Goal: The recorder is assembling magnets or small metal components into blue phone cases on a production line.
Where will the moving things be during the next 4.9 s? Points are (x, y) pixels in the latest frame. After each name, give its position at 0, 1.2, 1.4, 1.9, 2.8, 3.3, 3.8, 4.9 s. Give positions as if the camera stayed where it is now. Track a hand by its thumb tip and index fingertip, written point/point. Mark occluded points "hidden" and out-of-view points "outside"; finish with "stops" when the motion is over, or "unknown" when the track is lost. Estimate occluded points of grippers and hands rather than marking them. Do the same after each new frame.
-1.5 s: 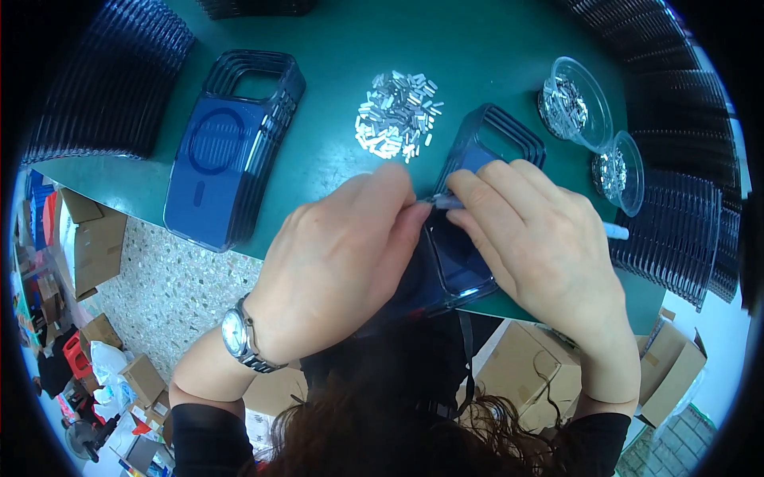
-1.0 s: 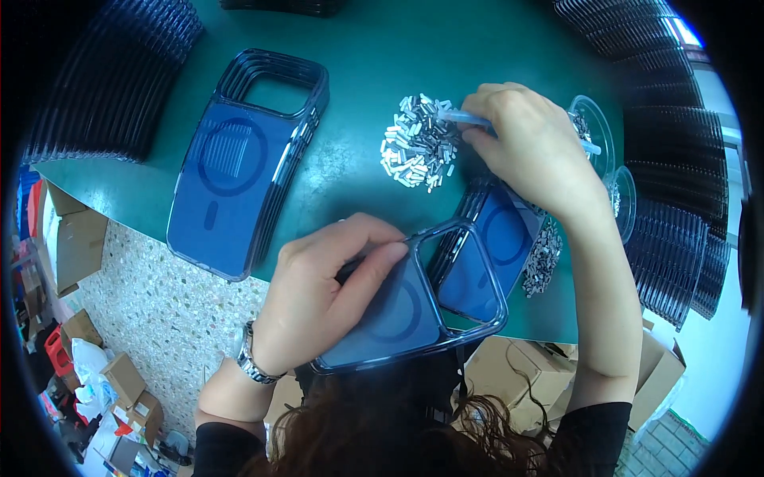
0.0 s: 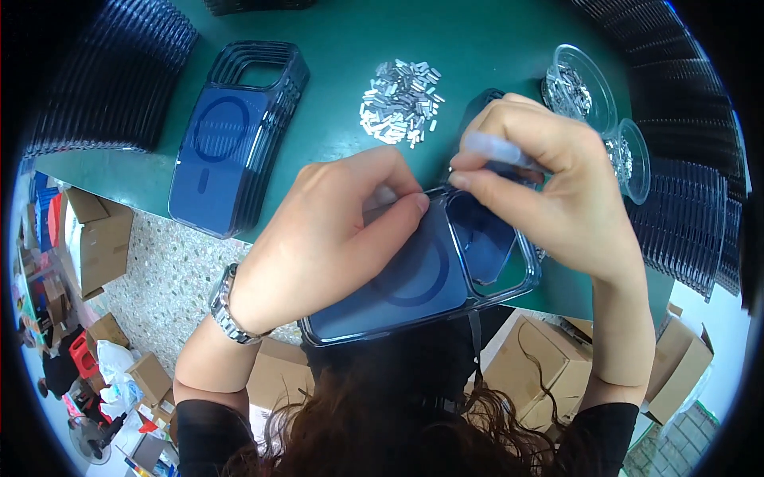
translucent pen-shaped tool: (534, 165) (531, 184) (530, 185) (572, 209) (629, 196) (596, 192) (600, 206) (592, 198)
blue phone case: (415, 265) (449, 261) (453, 258) (446, 256) (443, 185) (215, 130) stops
blue phone case: (487, 203) (487, 203) (487, 203) (487, 203) (487, 203) (487, 203) (487, 203) (401, 195)
left hand: (414, 204)/(404, 200) (452, 199)/(446, 192) (455, 194)/(457, 182) (449, 198)/(454, 187) (405, 266)/(396, 167) (248, 178)/(181, 117) (500, 215)/(520, 113) (347, 176)/(353, 131)
right hand: (467, 171)/(472, 163) (510, 195)/(506, 177) (507, 194)/(501, 175) (514, 210)/(510, 173) (586, 172)/(610, 138) (564, 168)/(573, 147) (578, 187)/(578, 175) (568, 185)/(565, 174)

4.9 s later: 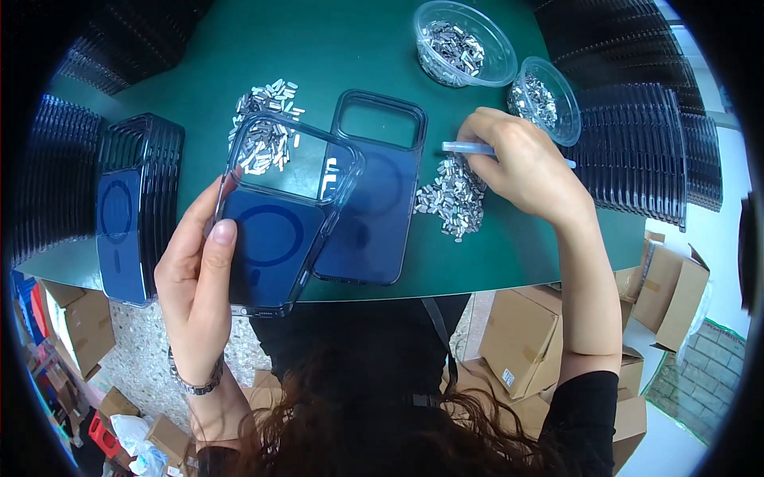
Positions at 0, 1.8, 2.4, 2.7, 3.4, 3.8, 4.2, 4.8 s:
translucent pen-shaped tool: (509, 154) (426, 159) (432, 162) (384, 80) (370, 74) (364, 77) (352, 171) (350, 183)
blue phone case: (281, 221) (338, 270) (317, 277) (303, 278) (298, 277) stops
left hand: (221, 223)/(222, 176) (317, 210)/(304, 217) (288, 219)/(281, 221) (275, 236)/(273, 232) (280, 235)/(277, 229) (279, 235)/(277, 231) stops
right hand: (477, 148)/(472, 138) (382, 178)/(366, 155) (371, 193)/(360, 166) (340, 97)/(339, 85) (330, 87)/(339, 75) (321, 93)/(330, 79) (336, 203)/(316, 194) (320, 218)/(304, 206)

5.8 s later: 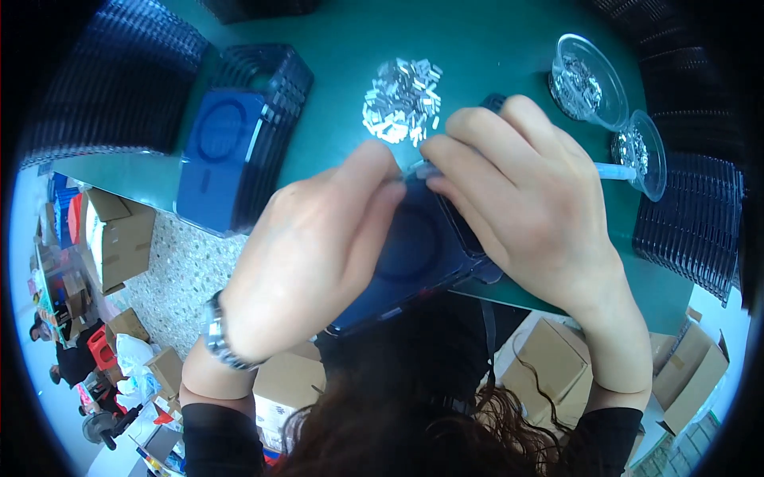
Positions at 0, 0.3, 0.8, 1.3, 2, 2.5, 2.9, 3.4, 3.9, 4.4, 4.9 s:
translucent pen-shaped tool: (528, 171) (588, 181) (618, 163) (620, 165) (618, 174) (572, 244) (570, 237) (570, 225) (538, 205) (543, 189) (549, 194)
blue phone case: (406, 250) (424, 242) (227, 116) (227, 130) stops
blue phone case: (488, 196) (488, 196) (488, 196) (488, 196) (344, 143) (406, 214) (434, 244) (437, 259) (438, 259) (432, 251) (431, 248)
left hand: (390, 201)/(379, 195) (432, 237)/(431, 213) (260, 136)/(194, 108) (424, 204)/(365, 113) (304, 112)/(305, 67) (360, 175)/(367, 150) (411, 198)/(419, 178) (424, 210)/(436, 190) (455, 201)/(446, 195) (447, 201)/(434, 192) (443, 192)/(430, 188)
right hand: (457, 187)/(447, 157) (496, 183)/(517, 142) (577, 135)/(591, 108) (585, 132)/(595, 116) (586, 153)/(594, 136) (541, 237)/(542, 226) (542, 230)/(543, 219) (534, 218)/(537, 205) (493, 221)/(493, 198) (498, 199)/(489, 173) (492, 204)/(485, 176)

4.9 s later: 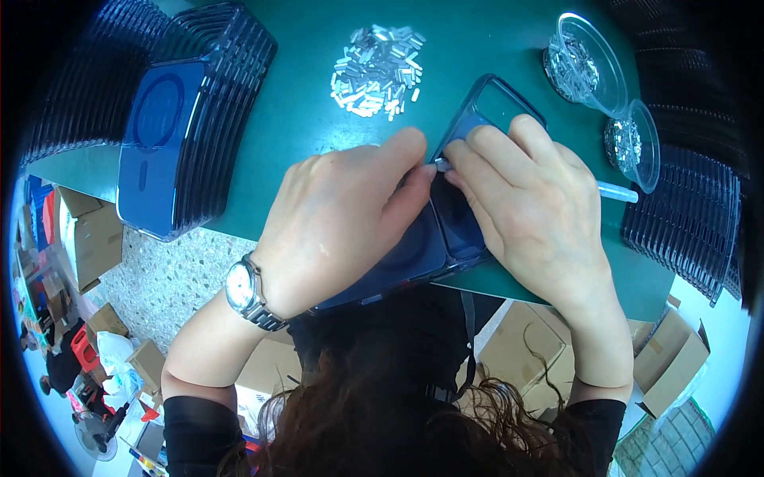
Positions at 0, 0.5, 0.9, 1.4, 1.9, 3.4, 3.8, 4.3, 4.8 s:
translucent pen-shaped tool: (537, 179) (493, 91) (457, 118) (450, 136) (492, 153) (616, 163) (616, 159) (558, 209) (546, 214)
blue phone case: (400, 238) (377, 234) (371, 238) (362, 243) (358, 243) (152, 122) stops
blue phone case: (472, 155) (472, 155) (472, 155) (472, 155) (472, 155) (472, 155) (472, 164) (318, 179) (383, 236)
left hand: (414, 175)/(398, 170) (353, 188)/(349, 181) (352, 180)/(347, 170) (348, 181)/(342, 174) (356, 179)/(339, 180) (410, 189)/(380, 67) (465, 202)/(482, 104) (242, 153)/(235, 82) (349, 193)/(362, 168)
right hand: (470, 188)/(463, 157) (442, 99)/(439, 91) (429, 137)/(422, 111) (409, 163)/(396, 144) (413, 177)/(407, 155) (584, 131)/(599, 114) (588, 128)/(600, 111) (517, 217)/(517, 207) (509, 220)/(507, 208)

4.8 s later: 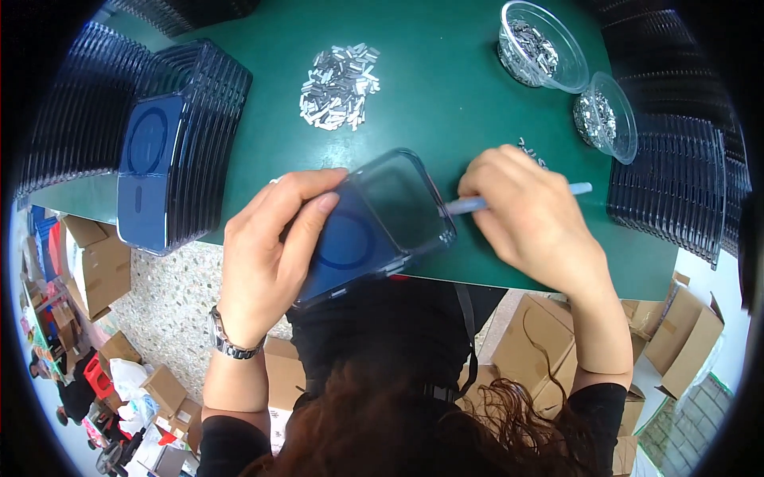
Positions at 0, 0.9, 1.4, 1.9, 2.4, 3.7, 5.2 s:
translucent pen-shaped tool: (519, 197) (470, 171) (467, 167) (499, 179) (444, 108) (459, 99) (473, 172)
blue phone case: (358, 233) (374, 246) (374, 246) (373, 245) (370, 255) (369, 253) (378, 248)
left hand: (323, 196)/(333, 173) (378, 192)/(377, 190) (376, 190)/(372, 191) (375, 187)/(374, 187) (376, 200)/(375, 197) (372, 198)/(375, 193) (373, 193)/(356, 194)
right hand: (484, 208)/(478, 196) (432, 185)/(429, 173) (437, 183)/(428, 166) (441, 193)/(437, 177) (403, 114)/(394, 105) (416, 107)/(413, 98) (431, 187)/(414, 169)

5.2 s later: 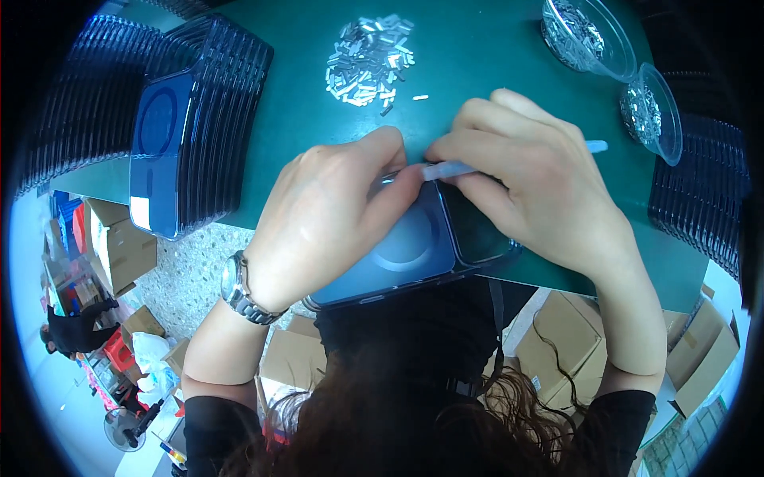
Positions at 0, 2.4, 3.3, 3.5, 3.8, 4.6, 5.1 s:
translucent pen-shaped tool: (516, 159) (622, 155) (605, 151) (610, 152) (594, 166) (522, 181) (501, 170)
blue phone case: (408, 236) (168, 107) (156, 122) (153, 126) (149, 131) stops
blue phone case: hidden hidden hidden (707, 187) (415, 167) (408, 248) (405, 243)
left hand: (406, 176)/(386, 177) (198, 145)/(132, 101) unknown
right hand: (469, 173)/(450, 153) (587, 125)/(594, 100) (564, 117)/(574, 113) (576, 117)/(581, 100) (568, 155)/(561, 139) (483, 195)/(471, 171) (478, 175)/(462, 156)

